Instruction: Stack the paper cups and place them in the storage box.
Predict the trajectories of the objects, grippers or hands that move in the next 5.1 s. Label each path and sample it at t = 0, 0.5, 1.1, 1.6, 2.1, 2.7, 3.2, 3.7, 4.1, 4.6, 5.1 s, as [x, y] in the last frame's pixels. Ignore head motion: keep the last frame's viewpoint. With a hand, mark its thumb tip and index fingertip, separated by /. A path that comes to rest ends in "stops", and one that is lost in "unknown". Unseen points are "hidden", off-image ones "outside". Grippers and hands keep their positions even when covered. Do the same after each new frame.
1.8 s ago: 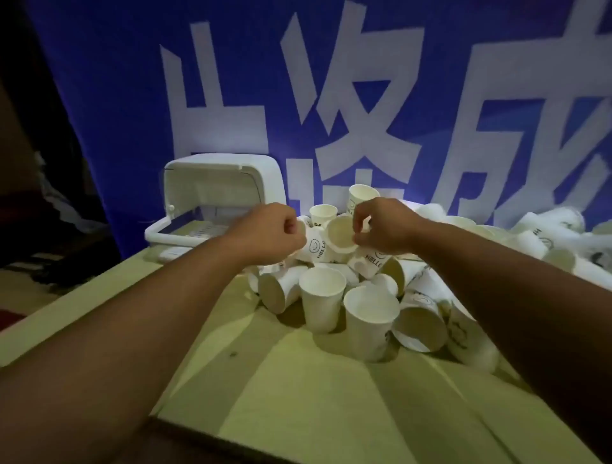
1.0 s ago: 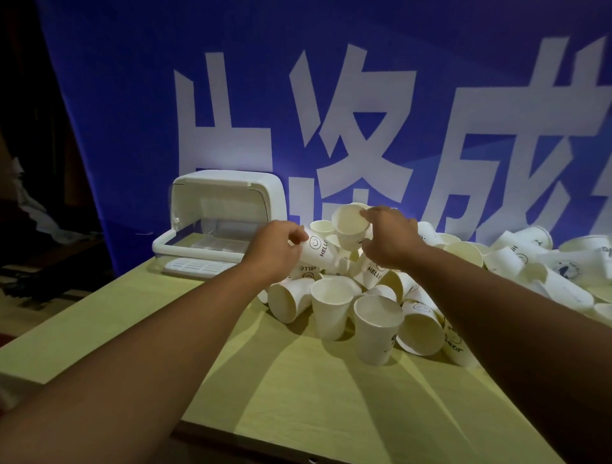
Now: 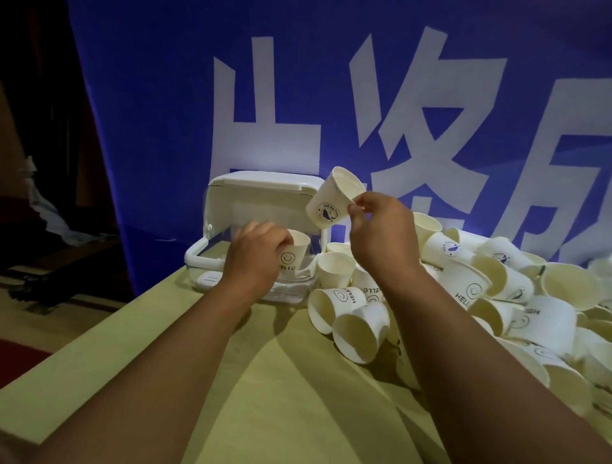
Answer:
HELLO smiley paper cup: [292, 251] [292, 279] [290, 282] hidden hidden [292, 284] stops
blue whale logo paper cup: [334, 198] [302, 228] [290, 258] [292, 254] [292, 254] [292, 254] hidden hidden hidden hidden hidden
HELLO smiley paper cup: [335, 308] [335, 308] [335, 308] [335, 308] [327, 297] [273, 223] [285, 238] [290, 260] hidden hidden hidden
white printed paper cup: [335, 270] hidden hidden [332, 270] [339, 264] [337, 222] [325, 198] [297, 231] [290, 250] stops
HELLO smiley paper cup: [361, 332] [361, 332] [361, 332] [361, 332] [361, 332] [361, 332] [361, 332] [361, 332] [361, 332] [361, 332] [321, 304]
left hand: [282, 241]/[287, 243] [278, 254]/[285, 252] [279, 259]/[282, 251] [321, 301]/[323, 301] [317, 287]/[326, 274] [289, 235]/[258, 203] [298, 244]/[273, 215] [308, 266]/[282, 239] [292, 264]/[275, 229] [291, 264]/[291, 253] [304, 291]/[309, 291]
right hand: [352, 203]/[353, 196] [316, 236]/[315, 225] [303, 260]/[302, 252] [348, 269]/[340, 259] [346, 266]/[333, 264] [348, 213]/[348, 196] [335, 203]/[336, 185] [310, 238]/[300, 218] [304, 259]/[297, 244] [324, 247]/[324, 236] [365, 281]/[364, 260]

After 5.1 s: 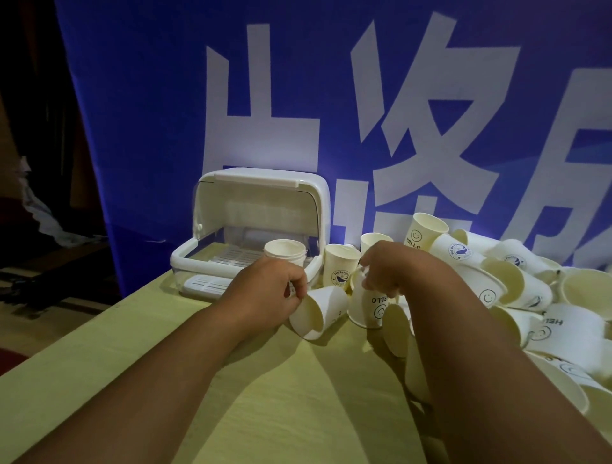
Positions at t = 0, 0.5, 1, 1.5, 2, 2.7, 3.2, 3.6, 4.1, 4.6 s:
HELLO smiley paper cup: [318, 311] [296, 266] [267, 204] [285, 224] [284, 243] hidden hidden hidden hidden hidden
HELLO smiley paper cup: [369, 299] [351, 253] [346, 193] [325, 196] [308, 204] [291, 233] [285, 245] [289, 249] [295, 256] [295, 256]
white paper cup: hidden hidden hidden hidden hidden hidden hidden hidden [446, 367] [381, 313]
percent sign paper cup: hidden hidden hidden hidden hidden hidden hidden hidden [584, 455] [481, 366]
left hand: [299, 297]/[304, 297] [269, 248]/[283, 249] [253, 213]/[242, 202] [261, 230]/[268, 228] [269, 246]/[274, 245] [267, 251]/[266, 211] [268, 250]/[269, 231] [306, 261]/[306, 265] [435, 365]/[439, 349] [369, 283]/[369, 295]
right hand: [367, 286]/[365, 263] [355, 255]/[369, 225] [324, 225]/[350, 205] [302, 210]/[330, 197] [293, 224]/[320, 185] [304, 253]/[298, 236] [301, 283]/[293, 250] [333, 262]/[332, 251] [463, 370]/[501, 348] [439, 299]/[445, 288]

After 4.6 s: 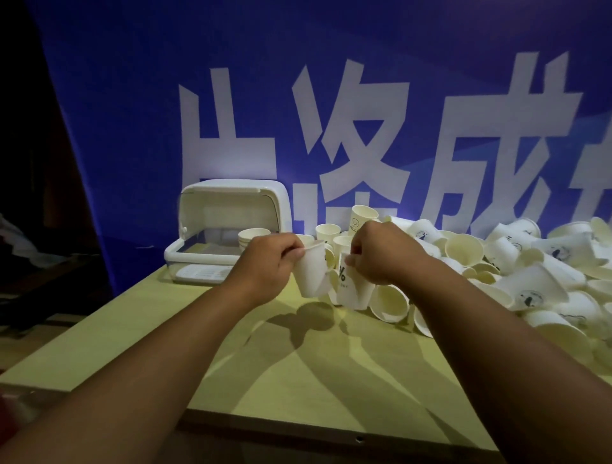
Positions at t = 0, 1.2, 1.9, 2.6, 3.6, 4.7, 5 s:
white paper cup: [310, 267] [255, 230] hidden hidden hidden hidden hidden
percent sign paper cup: [355, 282] [274, 187] [252, 227] hidden [257, 229] hidden hidden
white paper cup: hidden hidden hidden hidden [323, 250] [258, 226] [256, 231]
white printed paper cup: hidden hidden hidden hidden [360, 236] [266, 192] [257, 210]
left hand: [301, 249]/[302, 256] [248, 230]/[249, 235] [241, 232]/[235, 216] [275, 235]/[276, 238] [313, 241]/[311, 248] [250, 226]/[252, 229] [239, 227]/[229, 212]
right hand: [345, 255]/[352, 250] [286, 181]/[287, 180] [262, 220]/[260, 221] [310, 235]/[310, 235] [364, 232]/[362, 226] [276, 188]/[275, 185] [270, 208]/[262, 206]

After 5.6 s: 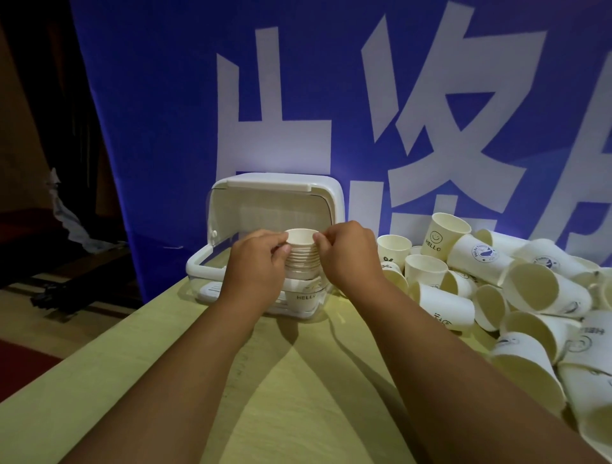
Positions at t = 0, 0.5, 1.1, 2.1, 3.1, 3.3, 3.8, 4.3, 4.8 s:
white paper cup: hidden hidden [528, 385] [393, 271] [299, 221] [303, 234] hidden hidden hidden
HELLO smiley paper cup: hidden hidden outside [470, 296] [346, 190] [335, 191] [309, 214] [302, 232] [303, 231]
left hand: [283, 243]/[283, 229] [346, 269]/[340, 275] [490, 382]/[505, 361] [362, 266]/[366, 278] [275, 222]/[281, 226] [289, 237]/[293, 245] [312, 258]/[276, 201] [297, 240]/[285, 220] [323, 241]/[319, 245]
right hand: [316, 231]/[320, 234] [369, 260]/[368, 265] [550, 355]/[571, 336] [455, 300]/[468, 296] [364, 174]/[362, 170] [353, 177]/[350, 175] [320, 203]/[318, 207] [318, 223]/[317, 226] [352, 239]/[351, 241]

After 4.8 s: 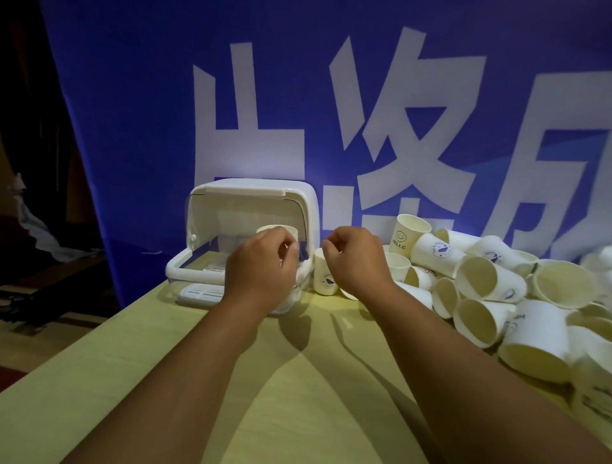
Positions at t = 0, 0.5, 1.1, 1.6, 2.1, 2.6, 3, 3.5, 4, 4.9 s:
white printed paper cup: [357, 281] [357, 281] [365, 278] [352, 240] [281, 203] [272, 214] [273, 216] [277, 218] [281, 231] hidden
bunny drawing paper cup: hidden hidden [407, 284] [399, 275] [340, 208] [314, 187] [310, 178] [304, 174] [293, 200] [276, 229]
left hand: [294, 241]/[291, 246] [348, 293]/[357, 277] [344, 298]/[360, 260] [335, 247]/[335, 242] [262, 217]/[261, 214] [254, 223]/[256, 223] [256, 216]/[255, 222] [272, 225]/[261, 200] [280, 238]/[266, 222] [262, 231]/[256, 216]
right hand: [322, 240]/[321, 242] [386, 286]/[373, 279] [410, 294]/[408, 288] [410, 261]/[411, 266] [363, 200]/[360, 203] [337, 179]/[334, 181] [327, 176]/[326, 175] [324, 175]/[322, 175] [309, 187]/[307, 190] [294, 224]/[297, 217]

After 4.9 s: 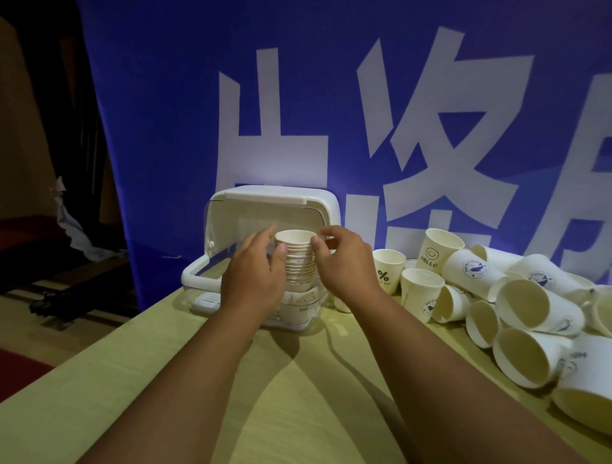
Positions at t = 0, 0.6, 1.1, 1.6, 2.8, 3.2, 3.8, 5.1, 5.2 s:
HELLO smiley paper cup: [586, 381] [586, 381] [586, 381] [577, 376] [285, 192] [299, 221] hidden hidden hidden
Bear print paper cup: outside outside outside outside [336, 201] [347, 185] [298, 217] [307, 237] [307, 237]
left hand: [280, 241]/[275, 225] [396, 287]/[383, 307] [595, 417]/[589, 409] [576, 410]/[581, 352] [267, 196]/[265, 198] [284, 220]/[282, 223] [298, 250]/[270, 201] [414, 294]/[403, 308] [449, 307]/[441, 322]
right hand: [315, 235]/[319, 228] [451, 301]/[450, 316] outside outside [348, 191]/[349, 191] [354, 185]/[356, 183] [308, 213]/[309, 207] [461, 303]/[462, 313] [507, 320]/[508, 330]

